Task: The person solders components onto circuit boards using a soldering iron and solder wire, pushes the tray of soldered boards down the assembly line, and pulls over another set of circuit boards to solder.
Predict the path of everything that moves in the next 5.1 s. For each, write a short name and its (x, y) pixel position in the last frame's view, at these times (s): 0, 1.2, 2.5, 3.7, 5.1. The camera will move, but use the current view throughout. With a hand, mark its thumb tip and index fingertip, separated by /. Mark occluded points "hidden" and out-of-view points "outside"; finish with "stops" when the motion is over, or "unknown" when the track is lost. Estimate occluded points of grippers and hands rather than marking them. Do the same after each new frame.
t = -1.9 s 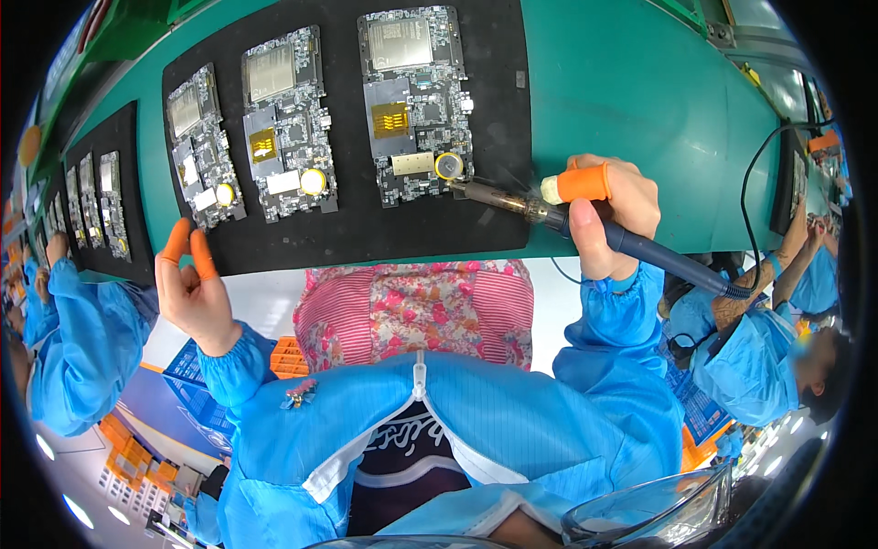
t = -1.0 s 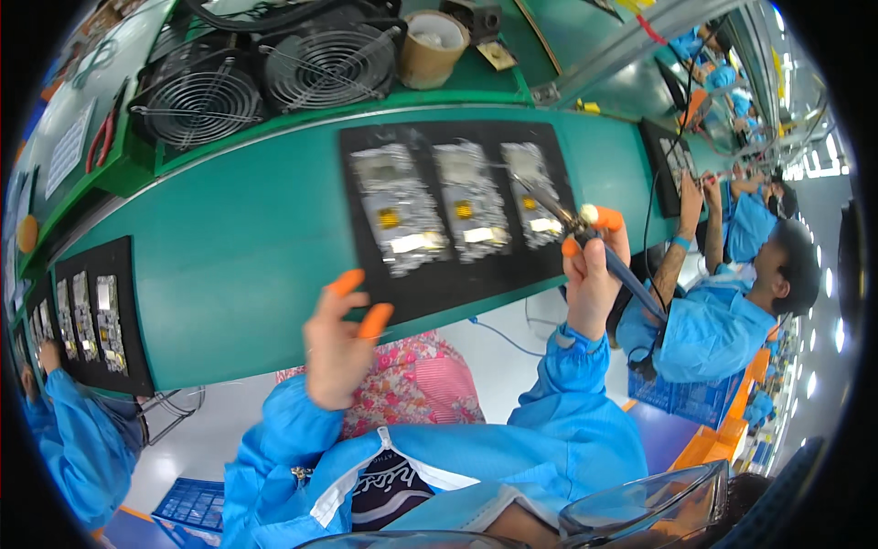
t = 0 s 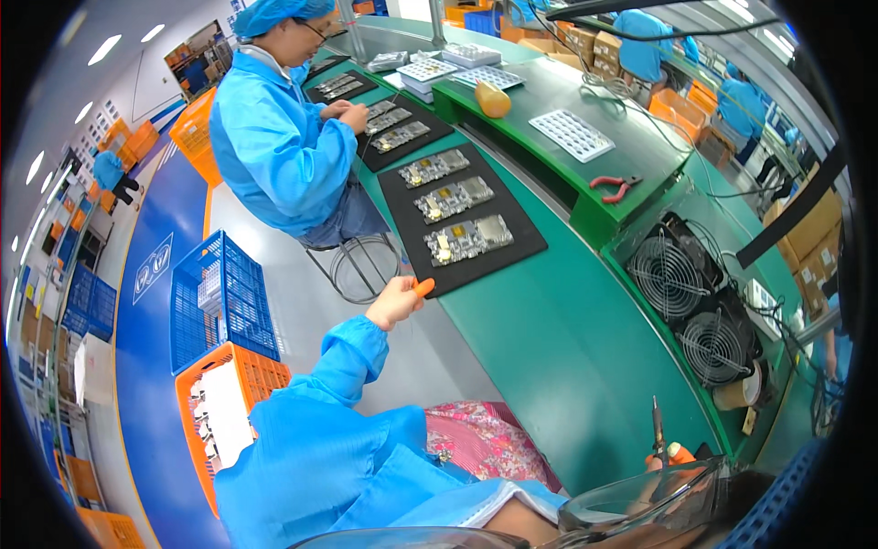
soldering iron with dark blue handle: (661, 446) (623, 460) (594, 435) (589, 429) (629, 482)
thin solder wire: hidden (542, 406) (540, 372) (532, 370) (560, 415)
black tray with three circuit boards: (457, 206) (599, 389) stops
left hand: (427, 288)/(424, 293) (530, 394)/(544, 395) (526, 375)/(527, 366) (515, 368)/(523, 358) (538, 410)/(545, 398)
right hand: (662, 456)/(683, 444) (629, 443)/(631, 436) (586, 413)/(593, 409) (578, 409)/(588, 407) (637, 471)/(635, 465)

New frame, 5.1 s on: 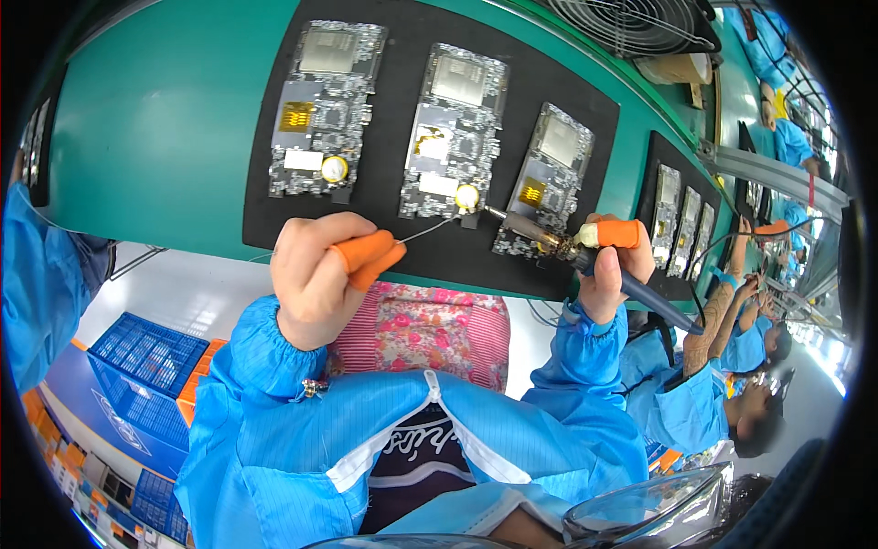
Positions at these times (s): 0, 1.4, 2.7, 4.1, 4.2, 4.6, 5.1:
soldering iron with dark blue handle: (598, 265) (585, 271) (576, 271) (576, 279) (579, 281) (626, 307) (616, 309)
thin solder wire: (418, 233) (423, 226) (449, 219) (434, 225) (433, 227) (497, 268) hidden
left hand: (384, 247)/(372, 237) (413, 231)/(417, 203) (424, 238)/(422, 220) (399, 236)/(407, 221) (397, 239)/(405, 222) (459, 277)/(465, 266) unknown
right hand: (604, 254)/(589, 223) (569, 253)/(568, 233) (556, 253)/(557, 231) (558, 258)/(562, 239) (563, 261)/(567, 242) (633, 299)/(623, 275) (613, 297)/(611, 277)

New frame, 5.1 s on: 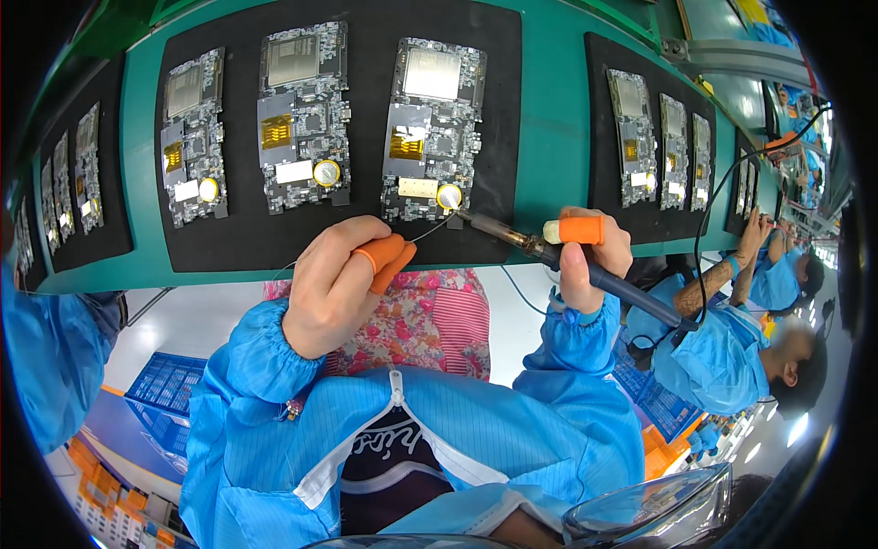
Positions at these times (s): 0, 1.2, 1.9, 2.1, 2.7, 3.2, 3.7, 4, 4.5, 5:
soldering iron with dark blue handle: (576, 265) (574, 267) (565, 269) (561, 267) (561, 270) (602, 277) (647, 307) (659, 306) (690, 317) (688, 252)
thin solder wire: hidden (434, 220) (416, 228) (418, 227) (399, 244) hidden hidden hidden hidden hidden
black tray with three circuit boards: (322, 135) (322, 135) (322, 135) (322, 135) (322, 135) (312, 124) (408, 114) (455, 114) (564, 114) (575, 93)
right hand: (566, 249)/(563, 224) (561, 245)/(561, 229) (554, 251)/(554, 233) (550, 248)/(549, 231) (549, 253)/(549, 235) (602, 262)/(596, 237) (654, 291)/(648, 262) (672, 295)/(667, 267) (709, 313)/(705, 287) (707, 261)/(711, 230)

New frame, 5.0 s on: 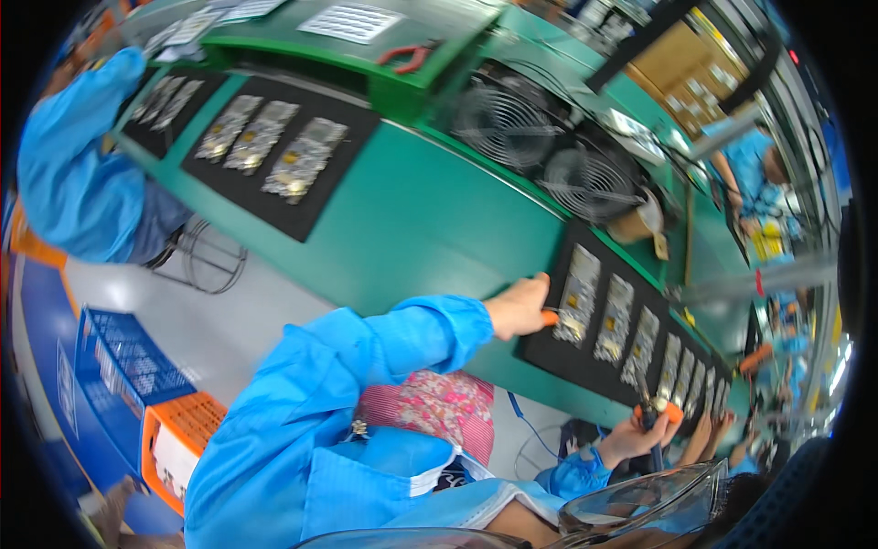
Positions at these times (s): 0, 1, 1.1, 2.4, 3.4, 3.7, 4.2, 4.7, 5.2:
soldering iron with dark blue handle: (652, 419) (623, 383) (616, 383) (599, 377) (561, 361) stops
black tray with three circuit boards: (270, 144) (271, 162) (283, 180) (519, 288) (528, 296) stops
left hand: (552, 317)/(540, 287) (194, 199)/(183, 168) (199, 218)/(193, 184) (421, 324)/(410, 267) (454, 330)/(450, 319) (450, 332)/(450, 319) (461, 330)/(460, 322) (445, 314)/(457, 296) (448, 328)/(451, 314)
right hand: (664, 422)/(670, 405) (641, 375)/(646, 352) (629, 370)/(630, 347) (618, 371)/(611, 356) (551, 349)/(552, 339) stops

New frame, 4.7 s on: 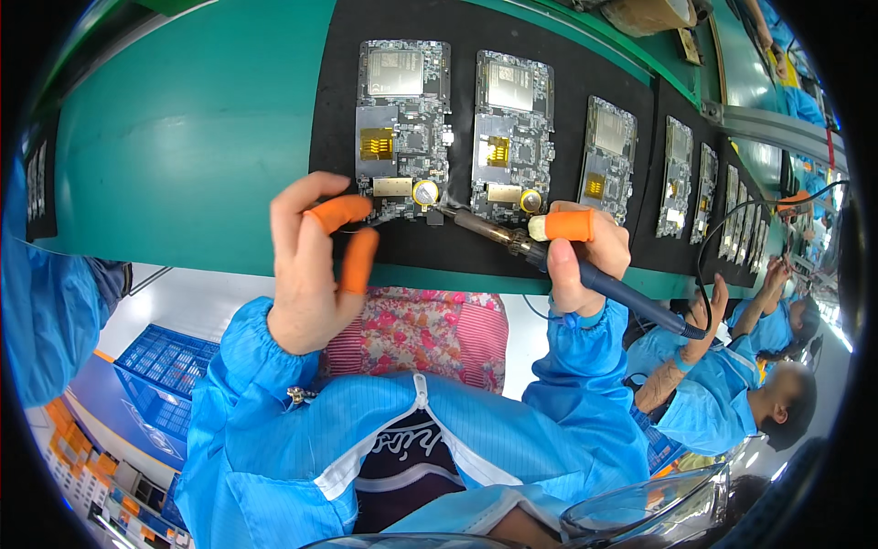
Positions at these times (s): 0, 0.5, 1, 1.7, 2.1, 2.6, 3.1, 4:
soldering iron with dark blue handle: (568, 265) (561, 267) (554, 266) (596, 276) (632, 277) (628, 279) (628, 282) (634, 284)
thin solder wire: (384, 218) (394, 226) (405, 222) (387, 221) (498, 240) (509, 230) (515, 226) (498, 231)
left hand: (358, 229)/(359, 200) (373, 244)/(362, 230) (383, 241)/(374, 228) (360, 229)/(349, 201) (461, 251)/(459, 236) (476, 244)/(478, 230) (480, 243)/(477, 240) (452, 238)/(465, 222)
right hand: (549, 244)/(551, 224) (540, 246)/(539, 225) (532, 243)/(532, 224) (595, 263)/(586, 227) (642, 264)/(630, 231) (625, 262)/(621, 233) (621, 261)/(621, 238) (636, 273)/(627, 241)

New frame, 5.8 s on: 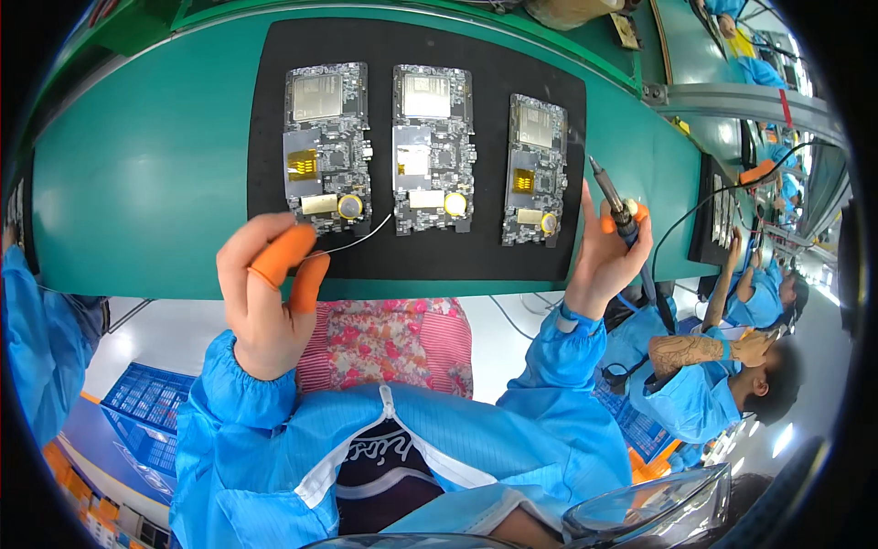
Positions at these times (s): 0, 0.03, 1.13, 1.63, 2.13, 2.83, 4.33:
soldering iron with dark blue handle: (628, 231) (629, 231) (558, 268) (553, 271) (551, 271) (545, 275) (609, 270)
thin solder wire: (350, 244) (351, 244) (408, 259) (409, 249) (419, 240) (401, 248) hidden
black tray with three circuit boards: (428, 151) (422, 150) (310, 153) (310, 153) (310, 153) (310, 153) (303, 142)
left hand: (315, 252)/(309, 235) (315, 257)/(308, 242) (366, 278)/(362, 264) (377, 266)/(372, 256) (389, 260)/(389, 252) (369, 267)/(366, 254) (166, 236)/(145, 198)
right hand: (649, 221)/(631, 201) (648, 222)/(630, 202) (559, 255)/(544, 232) (542, 254)/(538, 238) (540, 254)/(537, 241) (536, 259)/(531, 242) (628, 264)/(608, 242)

